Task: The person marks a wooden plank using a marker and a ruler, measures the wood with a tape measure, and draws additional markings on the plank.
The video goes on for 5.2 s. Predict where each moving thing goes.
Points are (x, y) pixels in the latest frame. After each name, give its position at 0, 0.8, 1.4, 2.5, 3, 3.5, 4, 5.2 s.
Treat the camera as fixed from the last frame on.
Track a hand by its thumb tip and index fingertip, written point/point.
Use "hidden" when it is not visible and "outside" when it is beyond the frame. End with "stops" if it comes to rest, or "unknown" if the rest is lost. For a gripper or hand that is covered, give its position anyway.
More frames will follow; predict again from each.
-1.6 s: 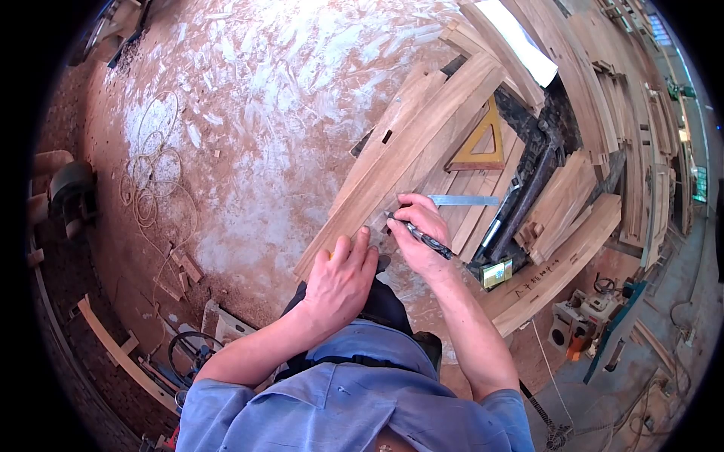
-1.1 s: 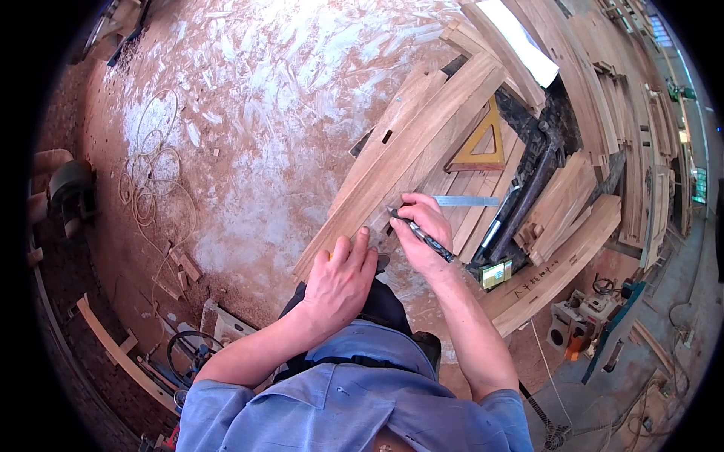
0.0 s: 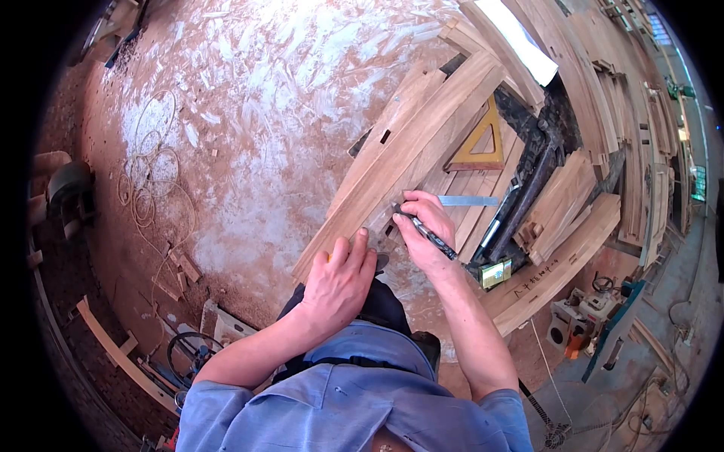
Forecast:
black marker pen: (427, 233) (446, 329) (439, 344) (432, 326) (606, 245) (512, 255) (495, 314) (491, 301)
yellow tape measure: hidden (407, 314) (426, 335) (412, 326) (271, 347) (278, 344) (310, 355) (479, 331)
left hand: (358, 280)/(368, 250) (415, 331)/(419, 278) (426, 346)/(436, 299) (418, 338)/(416, 292) (286, 337)/(285, 340) (284, 318)/(289, 324) (328, 331)/(329, 335) (377, 259)/(352, 213)
right hand: (396, 218)/(404, 210) (430, 316)/(430, 305) (435, 340)/(434, 327) (421, 329)/(421, 313) (589, 239)/(586, 240) (524, 247)/(517, 254) (480, 306)/(472, 312) (477, 301)/(476, 305)

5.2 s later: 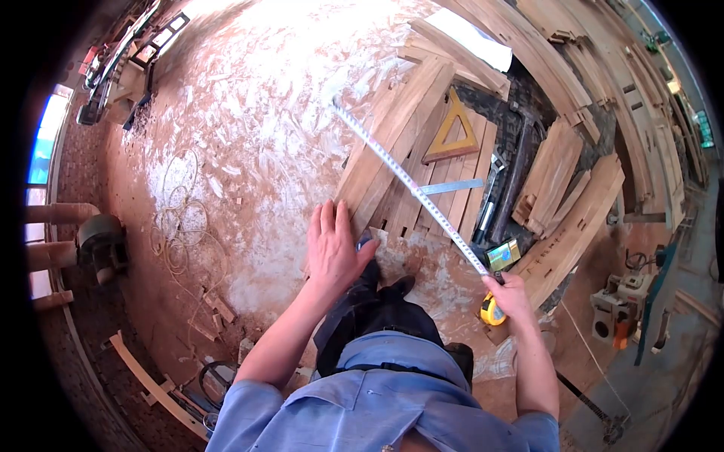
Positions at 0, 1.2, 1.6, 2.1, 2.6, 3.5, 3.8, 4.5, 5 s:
black marker pen: (498, 278) (531, 272) stops
yellow tape measure: (492, 311) (530, 293) stops
left hand: (369, 242)/(339, 202) (381, 199)/(346, 161) stops
right hand: (482, 279)/(484, 286) (526, 273)/(531, 270) stops

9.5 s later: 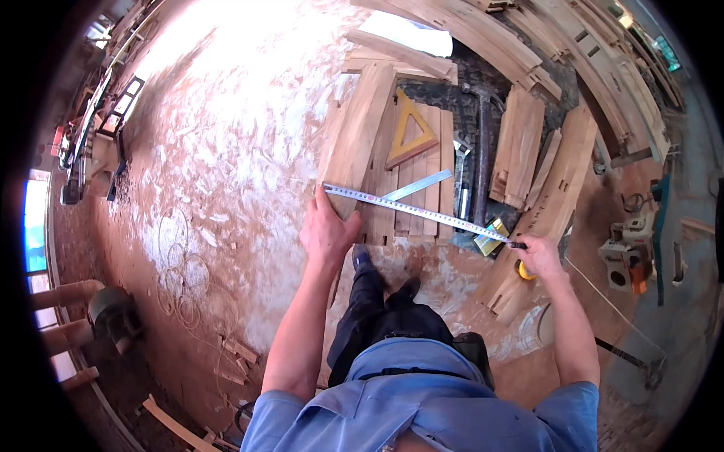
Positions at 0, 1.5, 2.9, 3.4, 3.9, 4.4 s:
black marker pen: (517, 245) (434, 196) (378, 215) (379, 212) (379, 213) (382, 207)
yellow tape measure: (525, 269) (432, 233) (434, 218) stops
left hand: (354, 215)/(315, 186) (357, 220)/(311, 190) (347, 246)/(306, 216) stops
right hand: (511, 248)/(516, 245) (421, 196)/(435, 209) (349, 218)/(353, 209) (350, 216)/(354, 208) (349, 216)/(352, 208) (350, 210)/(352, 202)

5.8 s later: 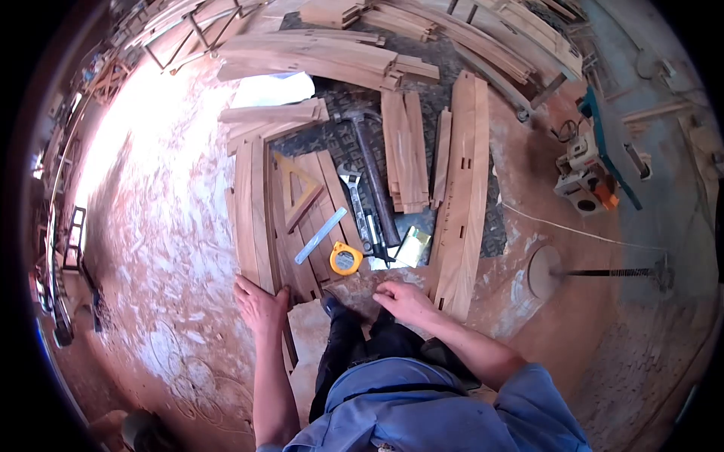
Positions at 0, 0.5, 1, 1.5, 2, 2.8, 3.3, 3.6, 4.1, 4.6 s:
bundle of long wooden planks: (257, 237) (257, 237) (257, 237) (257, 237) (257, 237) (254, 248) (253, 286) (233, 310) (179, 306) (133, 235)
left hand: (282, 292)/(234, 277) (282, 292)/(239, 275) (279, 293)/(234, 278) (280, 293)/(234, 278) (281, 295)/(238, 279) (271, 295)/(239, 275) (261, 320)/(259, 300) (245, 370)/(225, 333) (175, 366)/(154, 332) (126, 292)/(113, 265)
right hand: (376, 297)/(381, 289) (391, 298)/(391, 294) (389, 305)/(391, 299) (404, 314)/(404, 306) (414, 320)/(412, 314) (392, 337)/(390, 334) (389, 319)/(388, 317) (269, 335)/(266, 316) (180, 325)/(180, 318) (123, 252)/(129, 254)

